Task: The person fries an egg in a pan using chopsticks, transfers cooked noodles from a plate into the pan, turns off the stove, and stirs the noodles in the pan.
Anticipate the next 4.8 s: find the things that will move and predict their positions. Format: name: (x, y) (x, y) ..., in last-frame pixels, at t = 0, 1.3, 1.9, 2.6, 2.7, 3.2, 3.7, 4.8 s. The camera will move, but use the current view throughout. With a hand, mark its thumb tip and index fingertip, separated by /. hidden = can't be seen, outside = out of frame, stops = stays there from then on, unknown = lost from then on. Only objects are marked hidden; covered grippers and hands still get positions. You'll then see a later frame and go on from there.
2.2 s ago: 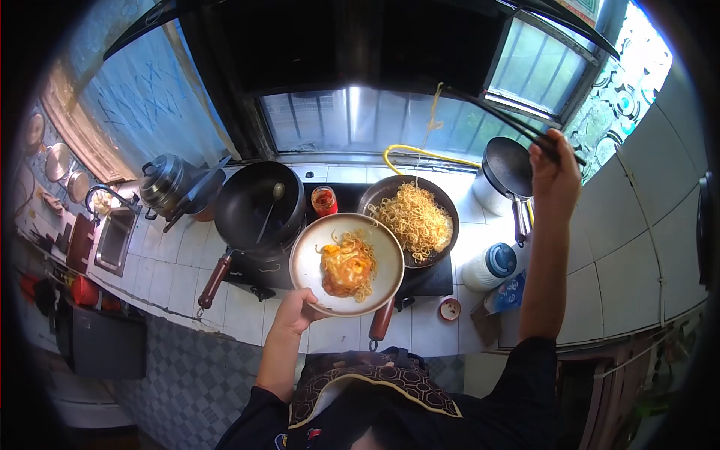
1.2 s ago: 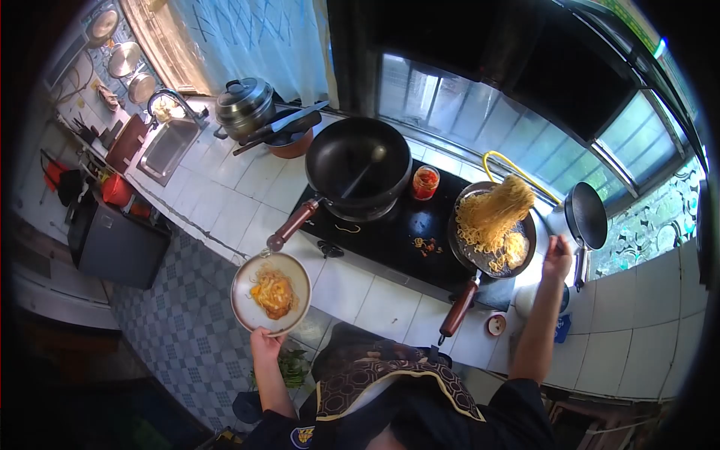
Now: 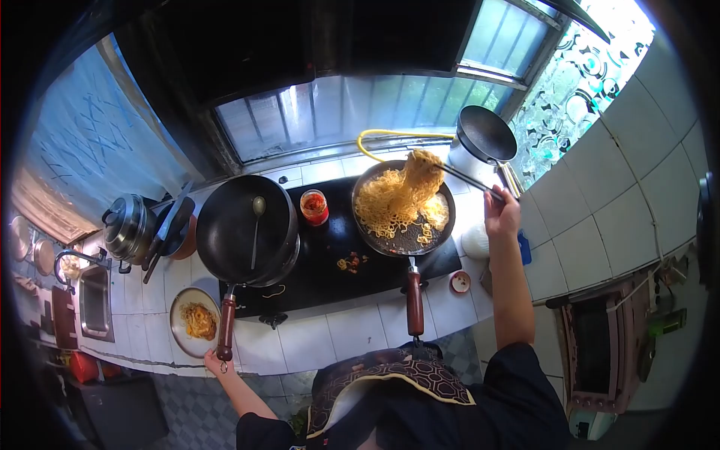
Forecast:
pair of black chopsticks: (467, 179) (396, 245) (453, 171) (468, 214) (453, 223) (472, 174) (463, 221) (458, 186)
pile of yellow noodles: (399, 196) (413, 213) (412, 213) (417, 224) (412, 225) (421, 205) (409, 214) (397, 205)
left hand: (209, 350)/(213, 344) (423, 295)/(422, 293) (413, 300)/(415, 300) (411, 300)/(414, 300) (412, 299)/(414, 299) (412, 300)/(415, 299) (415, 306)/(417, 301) (415, 306)/(417, 301)
right hand: (503, 190)/(493, 186) (406, 257)/(398, 251) (466, 160)/(459, 162) (490, 195)/(480, 198) (473, 211)/(464, 213) (507, 181)/(494, 178) (487, 210)/(477, 208) (488, 185)/(480, 186)

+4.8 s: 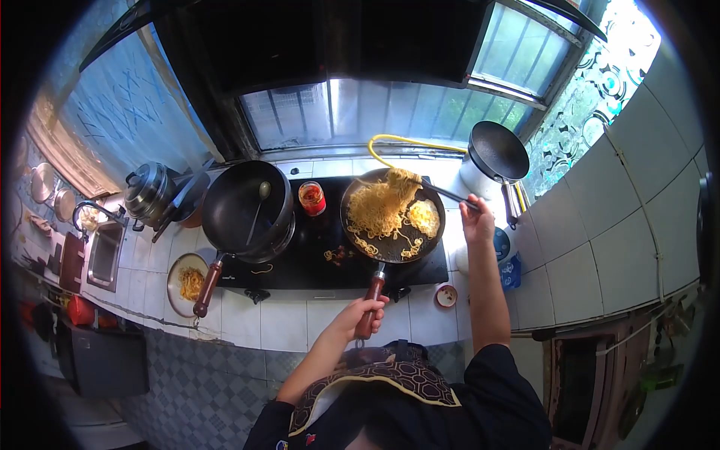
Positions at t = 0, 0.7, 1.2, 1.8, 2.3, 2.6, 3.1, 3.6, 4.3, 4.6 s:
pair of black chopsticks: (449, 195) (419, 212) (433, 229) (446, 243) (465, 181) (457, 203) (452, 191) (436, 198) (437, 219) (447, 223)
pile of yellow noodles: (380, 204) (389, 209) (395, 217) (393, 219) (395, 205) (392, 214) (392, 211) (389, 217) (399, 223) (402, 220)
right hand: (481, 198)/(472, 197) (436, 207)/(429, 208) (453, 218)/(446, 219) (466, 239)/(458, 239) (508, 189)/(495, 185) (482, 197)/(475, 195) (483, 194)/(474, 193) (457, 190)/(450, 189) (448, 217)/(444, 217) (456, 219)/(453, 220)

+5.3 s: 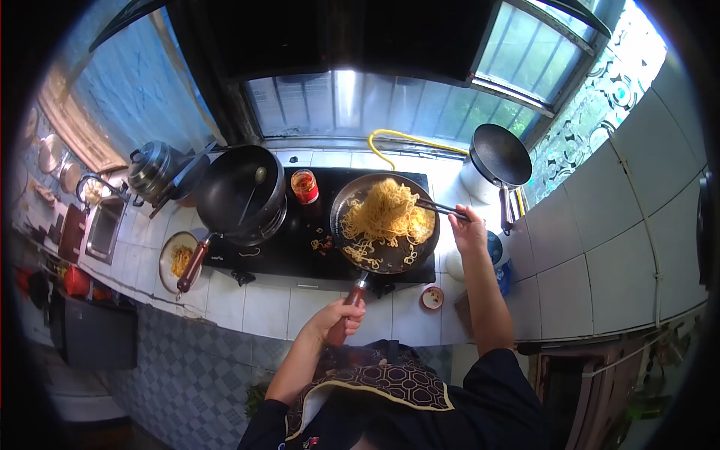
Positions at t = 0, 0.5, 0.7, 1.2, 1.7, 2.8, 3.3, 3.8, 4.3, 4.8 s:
frying pan with wooden handle: (384, 224) (330, 280) (298, 333) (230, 411) (141, 360) (115, 248) (128, 247) stops
pair of black chopsticks: (442, 209) (409, 262) (387, 312) (378, 286) (326, 322) (129, 241) (142, 234) (118, 237) (135, 246) (96, 238)
pile of yellow noodles: (385, 211) (323, 260) (285, 348) (230, 412) (142, 364) (120, 249) (132, 250) (109, 245) (127, 247) (94, 234)
left hand: (363, 312)/(361, 308) (335, 396)/(331, 386) (327, 438)/(322, 428) outside (185, 424)/(185, 418) (101, 296)/(106, 294) (110, 291)/(110, 291) stops
right hand: (471, 205)/(460, 207) (435, 253)/(417, 251) (427, 288)/(411, 290) (375, 291)/(387, 291) (326, 330)/(334, 325) (131, 234)/(133, 233) (148, 225)/(147, 227) (118, 228)/(121, 229) (139, 250)/(137, 249) (93, 239)/(96, 235)

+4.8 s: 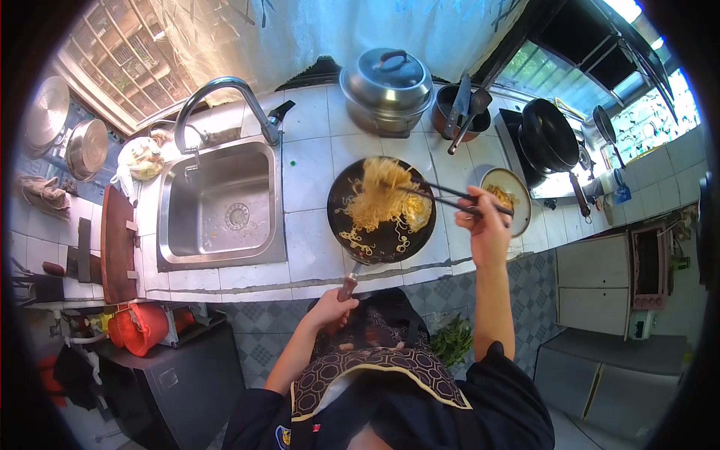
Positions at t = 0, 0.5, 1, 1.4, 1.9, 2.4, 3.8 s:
pair of black chopsticks: (452, 197) (416, 216) (458, 181) (420, 212) (439, 218) (420, 199) (449, 207)
pile of yellow noodles: (379, 195) (369, 206) (378, 198) (376, 207) (387, 217) (381, 217) (375, 209)
right hand: (486, 198)/(473, 190) (446, 214)/(436, 215) (508, 189)/(495, 185) (428, 209)/(422, 209) (462, 216)/(456, 215) (446, 200)/(437, 200) (483, 216)/(472, 214)

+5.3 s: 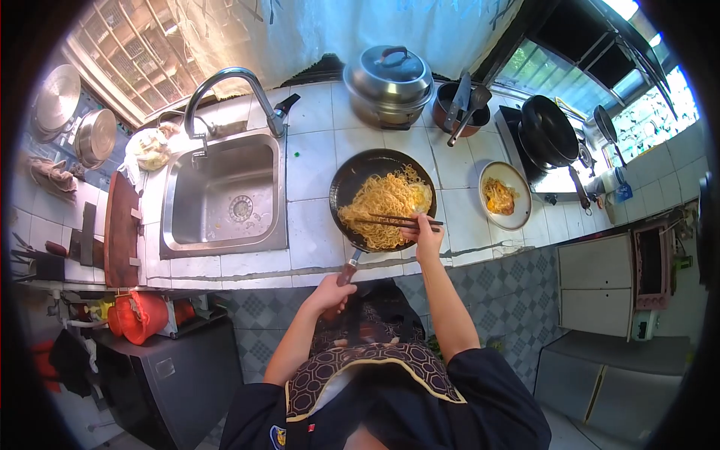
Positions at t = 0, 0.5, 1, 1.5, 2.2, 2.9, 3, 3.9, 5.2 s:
pair of black chopsticks: (399, 220) (445, 202) (425, 210) (421, 196) (433, 192) (461, 206) (446, 188) (385, 236) (433, 210)
pile of yellow noodles: (384, 208) (386, 201) (384, 207) (380, 206) (372, 195) (378, 207) (378, 207) (388, 194) (380, 204)
right hand: (420, 214)/(413, 216) (484, 210)/(473, 207) (438, 207)/(431, 207) (439, 194)/(433, 194) (471, 197)/(459, 197) (475, 203)/(467, 202) (465, 187)/(458, 186) (384, 241)/(380, 236) (435, 205)/(432, 204)

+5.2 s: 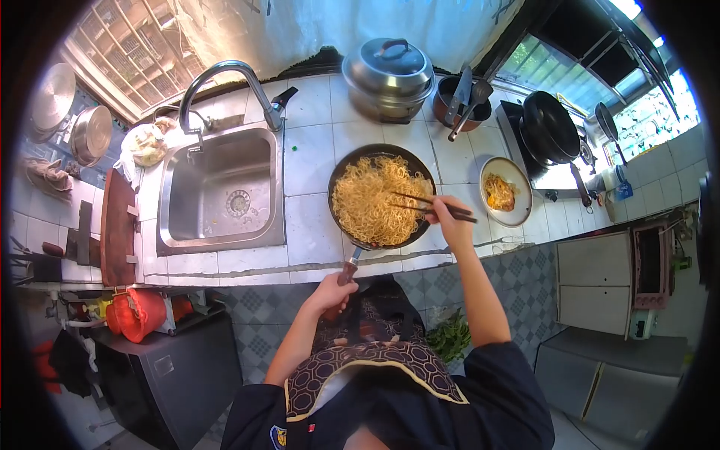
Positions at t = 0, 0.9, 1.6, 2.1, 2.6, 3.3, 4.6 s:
pair of black chopsticks: (433, 206) (452, 224) (445, 187) (446, 177) (443, 178) (411, 159) (434, 217)
pile of yellow noodles: (379, 200) (382, 199) (380, 191) (377, 191) (373, 189) (369, 193) (399, 199)
right hand: (436, 202)/(433, 200) (451, 219)/(446, 217) (470, 189)/(460, 186) (458, 171)/(451, 169) (444, 168)/(438, 168) (417, 150)/(412, 152) (440, 213)/(435, 210)

